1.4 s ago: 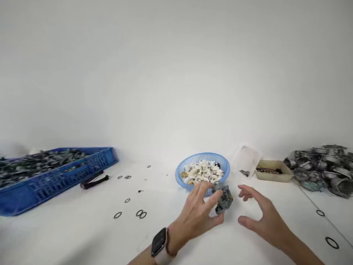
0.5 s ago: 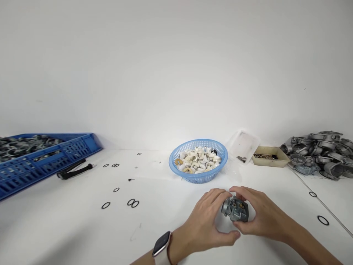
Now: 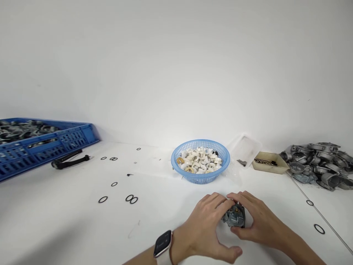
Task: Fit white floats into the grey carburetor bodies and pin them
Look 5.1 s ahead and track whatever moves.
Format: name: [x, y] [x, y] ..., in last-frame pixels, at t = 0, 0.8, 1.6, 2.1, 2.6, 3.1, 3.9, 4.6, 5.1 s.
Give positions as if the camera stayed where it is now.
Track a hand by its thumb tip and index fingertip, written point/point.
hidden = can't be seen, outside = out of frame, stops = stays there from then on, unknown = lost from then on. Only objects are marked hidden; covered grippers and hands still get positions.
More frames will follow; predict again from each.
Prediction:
white plastic float: hidden hidden [216, 163] [227, 191] [234, 200] [242, 197] [237, 213] [236, 212] [233, 213]
left hand: [238, 257]/[238, 206] [242, 244]/[233, 211] [243, 243]/[233, 212] [226, 194]/[224, 200] [232, 198]/[235, 211] [222, 195]/[227, 192] [220, 206]/[232, 197] [224, 216]/[232, 196] [230, 225]/[232, 197]
right hand: [238, 226]/[225, 197] [205, 158]/[209, 157] [214, 163]/[213, 158] [232, 192]/[228, 184] [237, 207]/[229, 191] [240, 208]/[233, 190] [241, 232]/[222, 197] [251, 243]/[229, 195] [244, 200]/[238, 184]

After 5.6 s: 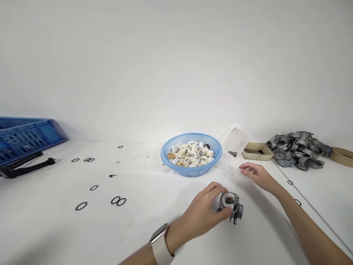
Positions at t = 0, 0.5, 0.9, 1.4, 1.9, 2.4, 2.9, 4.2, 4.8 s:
left hand: [230, 208]/[231, 197] [233, 209]/[230, 198] [235, 211]/[235, 199] [234, 211]/[237, 198] [236, 214]/[235, 198] [236, 215]/[235, 199] [232, 212]/[231, 198] [230, 203]/[232, 193] [229, 202]/[232, 190]
right hand: [240, 169]/[239, 170] [239, 169]/[239, 171] [240, 168]/[240, 170] [245, 158]/[243, 159] [232, 153]/[233, 153] [231, 153]/[234, 152] [230, 152]/[232, 151] [236, 191]/[232, 192] [236, 189]/[233, 191]

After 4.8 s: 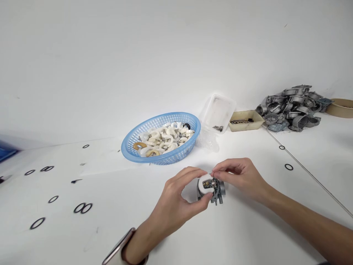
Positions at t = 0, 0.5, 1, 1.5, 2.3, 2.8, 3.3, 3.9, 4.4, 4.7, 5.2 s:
left hand: [207, 189]/[210, 175] [209, 189]/[213, 174] [208, 188]/[213, 174] [208, 189]/[211, 174] [208, 188]/[210, 174] [208, 187]/[212, 174] [208, 187]/[211, 174] [208, 189]/[210, 177] [206, 188]/[208, 179] [207, 189]/[206, 181] [208, 189]/[206, 184]
right hand: [214, 174]/[211, 176] [214, 172]/[212, 168] [213, 171]/[213, 168] [212, 172]/[213, 172] [220, 176]/[206, 169] [220, 185]/[206, 173] [219, 184]/[207, 175] [221, 187]/[208, 177] [213, 201]/[207, 181] [210, 195]/[205, 184] [218, 179]/[211, 172]

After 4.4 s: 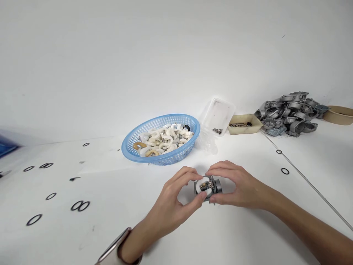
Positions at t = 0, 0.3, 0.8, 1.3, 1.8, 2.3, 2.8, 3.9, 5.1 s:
right hand: [209, 202]/[204, 182] [206, 196]/[202, 185] [215, 181]/[208, 174] [213, 181]/[208, 176] [213, 182]/[208, 177] [213, 181]/[207, 176] [213, 181]/[208, 176] [213, 183]/[209, 181] [213, 184]/[210, 182]

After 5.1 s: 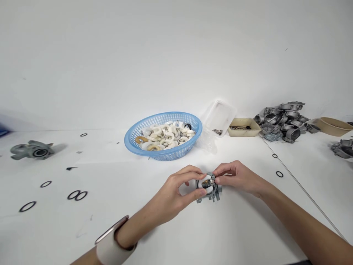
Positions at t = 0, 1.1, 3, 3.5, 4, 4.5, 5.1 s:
grey carburetor body: [209, 188] [210, 187] hidden hidden hidden [301, 149] [301, 149]
white plastic float: [206, 184] [210, 183] hidden hidden hidden [315, 142] hidden
grey carburetor body: [33, 151] [33, 151] [33, 151] [28, 149] [62, 123] [214, 181] [214, 180]
left hand: [205, 189]/[209, 181] [203, 184]/[206, 173] [21, 153]/[12, 147] [28, 149]/[18, 144] [64, 131]/[70, 114] [204, 189]/[210, 188] [212, 205]/[208, 162]
right hand: [213, 181]/[210, 180] [205, 207]/[196, 178] unknown

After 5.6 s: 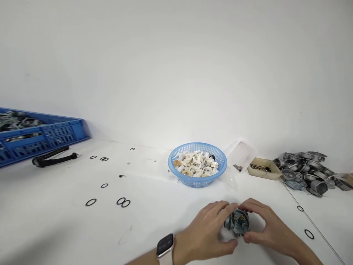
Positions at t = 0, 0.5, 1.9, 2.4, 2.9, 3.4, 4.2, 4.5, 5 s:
grey carburetor body: [238, 222] [233, 213] [243, 224] [242, 222] [241, 224] [241, 224] [243, 226] [244, 227] [246, 227]
white plastic float: hidden hidden [233, 179] [246, 203] [247, 206] [248, 209] [240, 206] [237, 215] [240, 217]
left hand: [233, 244]/[240, 205] [227, 224]/[234, 205] [223, 224]/[235, 223] [223, 220]/[233, 215] [219, 190]/[218, 193] [235, 230]/[234, 207] [236, 226]/[238, 210] [236, 224]/[239, 213] [234, 223]/[240, 221]
right hand: [242, 230]/[238, 211] [215, 167]/[216, 167] [232, 180]/[231, 177] [244, 197]/[242, 202] [242, 198]/[242, 206] [243, 200]/[244, 210] [243, 203]/[239, 204] [240, 212]/[236, 210] [245, 200]/[240, 200]

